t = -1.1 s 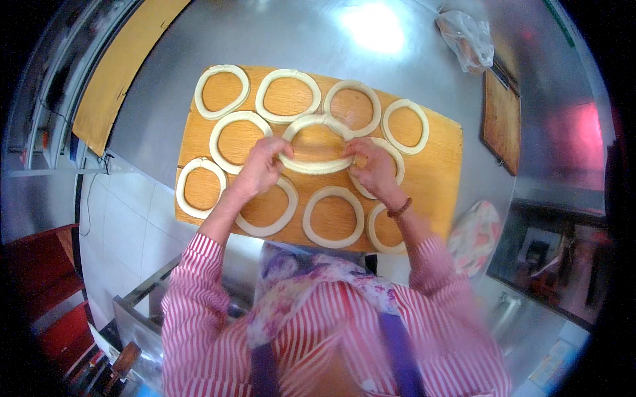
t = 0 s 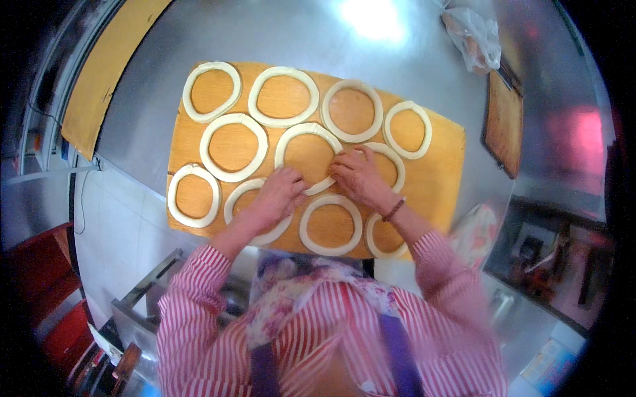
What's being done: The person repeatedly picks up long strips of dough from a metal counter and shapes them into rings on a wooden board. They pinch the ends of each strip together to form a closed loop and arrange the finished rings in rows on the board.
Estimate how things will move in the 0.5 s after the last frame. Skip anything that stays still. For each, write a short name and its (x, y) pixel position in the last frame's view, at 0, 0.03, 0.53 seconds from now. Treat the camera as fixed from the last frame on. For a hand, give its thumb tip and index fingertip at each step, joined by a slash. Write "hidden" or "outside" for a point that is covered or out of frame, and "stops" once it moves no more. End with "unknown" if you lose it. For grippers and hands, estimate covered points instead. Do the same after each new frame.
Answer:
left hand: (305, 199)/(307, 186) (305, 198)/(308, 184) (315, 198)/(320, 181)
right hand: (335, 180)/(334, 166) (335, 173)/(336, 159) (333, 160)/(341, 149)

